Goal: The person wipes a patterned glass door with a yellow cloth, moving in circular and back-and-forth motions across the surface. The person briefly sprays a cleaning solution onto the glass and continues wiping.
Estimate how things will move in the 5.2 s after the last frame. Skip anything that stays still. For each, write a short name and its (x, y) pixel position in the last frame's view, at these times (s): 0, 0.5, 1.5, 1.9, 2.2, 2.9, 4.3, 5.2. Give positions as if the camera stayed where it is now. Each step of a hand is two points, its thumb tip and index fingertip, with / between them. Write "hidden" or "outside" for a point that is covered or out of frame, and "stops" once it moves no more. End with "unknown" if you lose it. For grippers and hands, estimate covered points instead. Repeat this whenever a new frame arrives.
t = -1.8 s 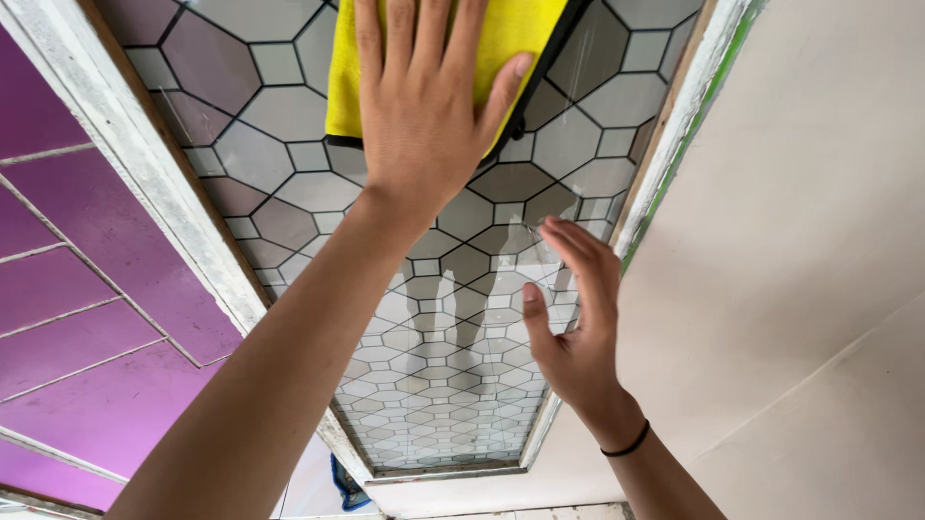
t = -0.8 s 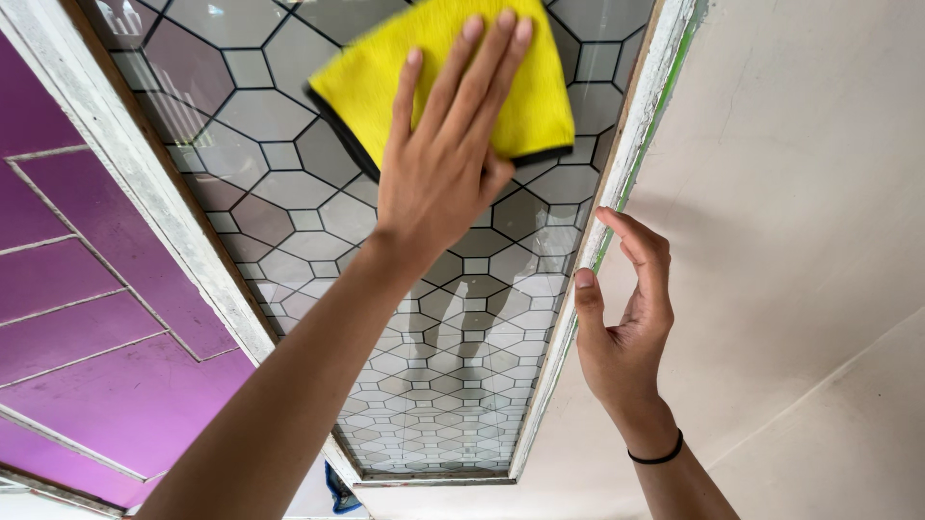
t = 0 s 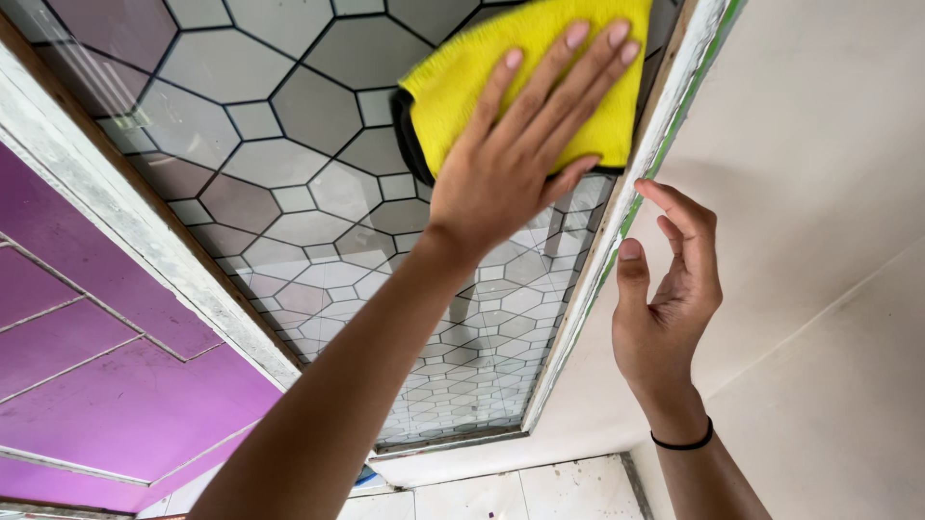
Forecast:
yellow cloth with black trim: (523, 94) (476, 200) (519, 152) (531, 212) (489, 233) (389, 234) (347, 217) (259, 170)
left hand: (599, 160)/(617, 70) (533, 246)/(552, 185) (569, 204)/(593, 139) (571, 249)/(592, 202) (539, 264)/(556, 212) (446, 263)/(426, 210) (189, 312)/(171, 261) (198, 325)/(186, 278)
right hand: (628, 237)/(642, 200) (634, 258)/(644, 225) (604, 298)/(608, 272) (597, 304)/(596, 278) (551, 317)/(557, 285) (451, 298)/(450, 250) (296, 270)/(293, 209) (201, 188)/(212, 122)

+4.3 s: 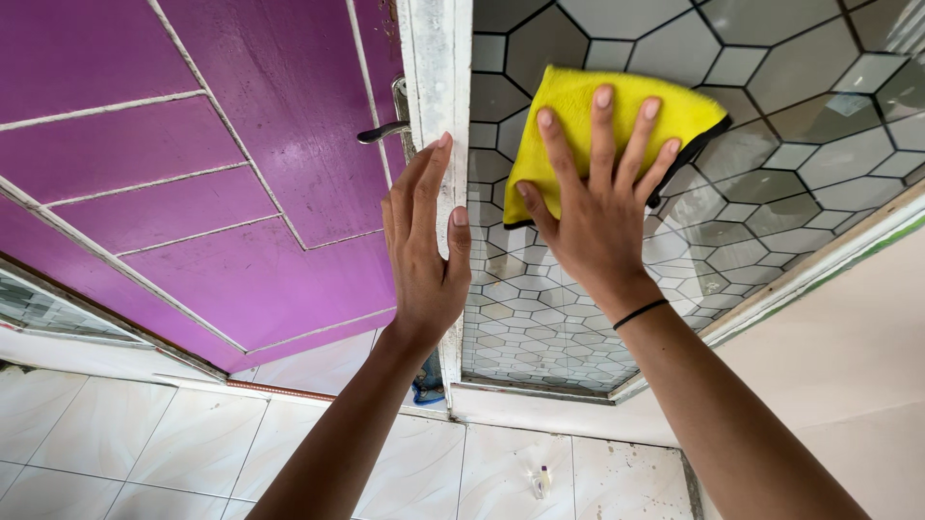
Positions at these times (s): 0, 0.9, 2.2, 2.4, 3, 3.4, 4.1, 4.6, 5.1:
yellow cloth with black trim: (607, 142) (575, 58) (564, 68) (557, 25) outside outside outside (536, 44) (519, 136)
left hand: (459, 206)/(445, 144) (447, 223)/(437, 168) (473, 180)/(458, 115) (473, 131)/(459, 57) (477, 22)/outside (507, 3)/outside outside (569, 103)/(592, 27) (547, 177)/(562, 124)
right hand: (522, 188)/(545, 118) (501, 65)/outside (465, 125)/(484, 42) (460, 87)/outside outside outside (608, 312)/(614, 300) unknown

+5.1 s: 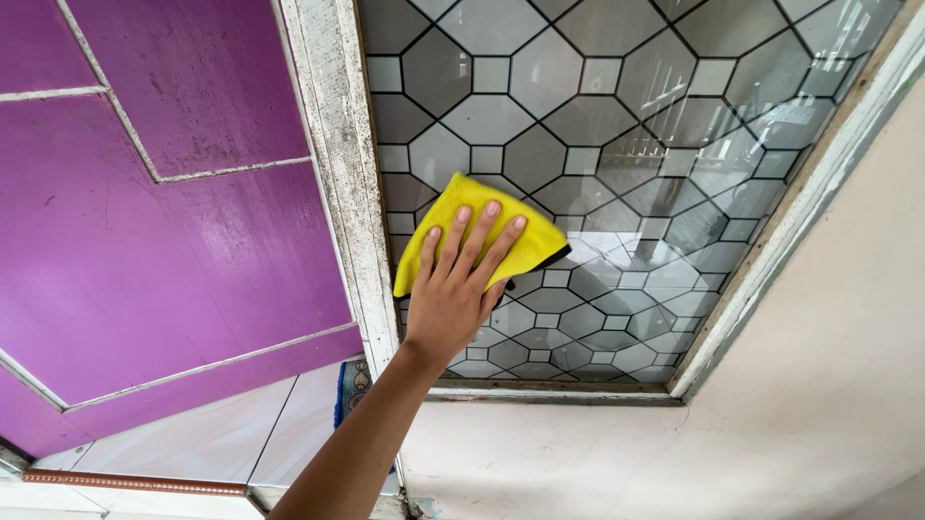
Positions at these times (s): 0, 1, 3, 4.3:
yellow cloth with black trim: (477, 238) (491, 152) (554, 159) outside
left hand: (507, 280)/(519, 227) (535, 193)/(544, 118) (582, 191)/(586, 105) outside
right hand: (554, 505)/(561, 496) (686, 160)/(680, 156) (537, 446)/(546, 432) outside

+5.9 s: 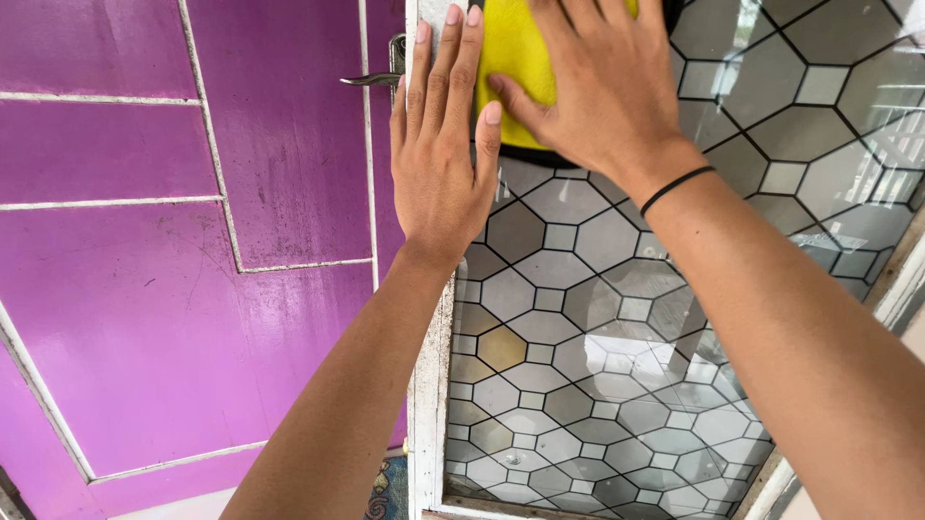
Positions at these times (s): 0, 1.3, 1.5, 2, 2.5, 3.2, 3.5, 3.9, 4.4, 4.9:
yellow cloth with black trim: (556, 65) (588, 107) (592, 139) (683, 126) (705, 145) (702, 182) (705, 151) (808, 120) (772, 190) (865, 80)
left hand: (491, 101)/(473, 27) (514, 123)/(490, 47) (514, 129)/(498, 55) (525, 137)/(510, 63) (565, 155)/(551, 80) (731, 224)/(723, 151) (770, 179)/(768, 88) (893, 170)/outside (816, 261)/(905, 171) outside/(891, 69)
right hand: (505, 84)/outside (535, 123)/(570, 38) (523, 186)/(549, 76) (624, 155)/(647, 58) (662, 140)/(714, 84) (657, 227)/(703, 150) outside outside outside outside

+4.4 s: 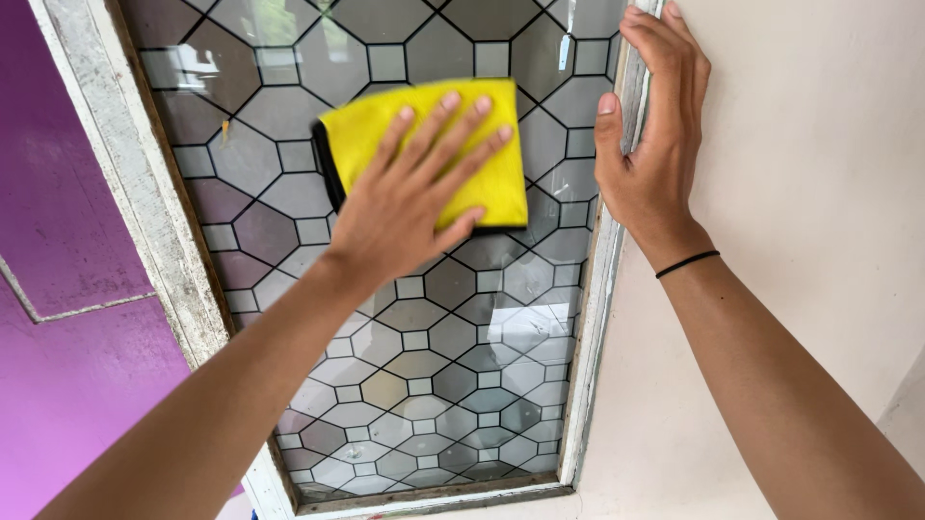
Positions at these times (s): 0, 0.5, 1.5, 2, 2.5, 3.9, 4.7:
yellow cloth with black trim: (426, 159) (475, 55) (508, 187) (506, 261) (489, 312) (389, 368) (370, 434)
left hand: (482, 211)/(503, 130) (541, 49)/(495, 43) (562, 227)/(579, 155) (557, 304)/(574, 244) (534, 353)/(538, 299) (291, 497)/(288, 454) (274, 499)/(269, 457)
right hand: (609, 93)/(621, 40) (619, 92)/(630, 50) (606, 146)/(616, 133) (576, 219)/(593, 197) (497, 358)/(527, 303) (345, 423)/(344, 355) (331, 489)/(326, 432)

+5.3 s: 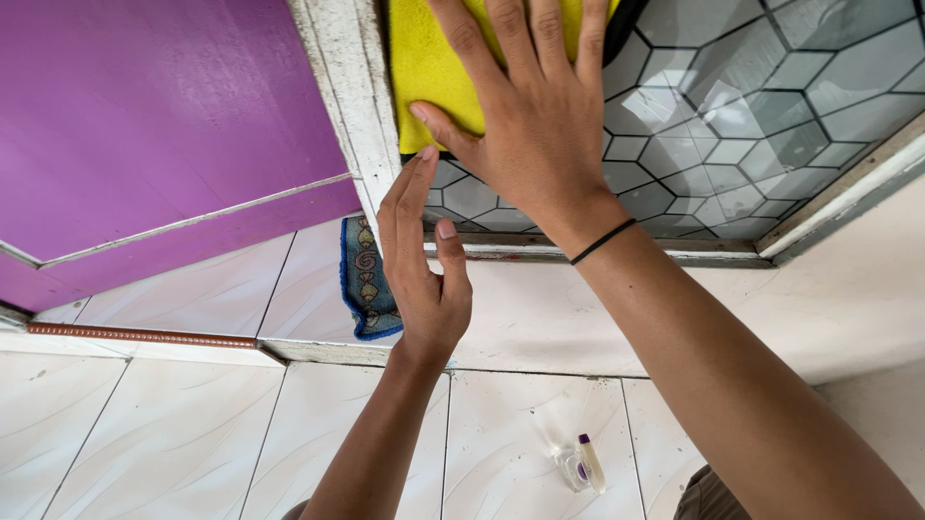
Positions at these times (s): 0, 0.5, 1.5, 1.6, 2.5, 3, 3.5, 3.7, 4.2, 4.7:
yellow cloth with black trim: (491, 65) (502, 101) (695, 79) (668, 88) (594, 97) (736, 38) (789, 87) (779, 111) (695, 166) (660, 164)
left hand: (447, 216)/(432, 160) (451, 215)/(436, 157) (492, 211)/(484, 155) (493, 212)/(486, 155) (659, 159)/(641, 65) (853, 102)/outside (848, 165)/outside (817, 188)/(907, 116) (744, 223)/(805, 160) (725, 225)/(775, 152)
right hand: (419, 114)/outside (442, 170)/(435, 81) (576, 146)/(669, 19) (561, 161)/(639, 42) (746, 223)/(771, 178) (847, 297)/(858, 261) (864, 307)/(870, 281) (859, 297)/(864, 273) (838, 277)/(843, 253) (898, 299)/(903, 271)

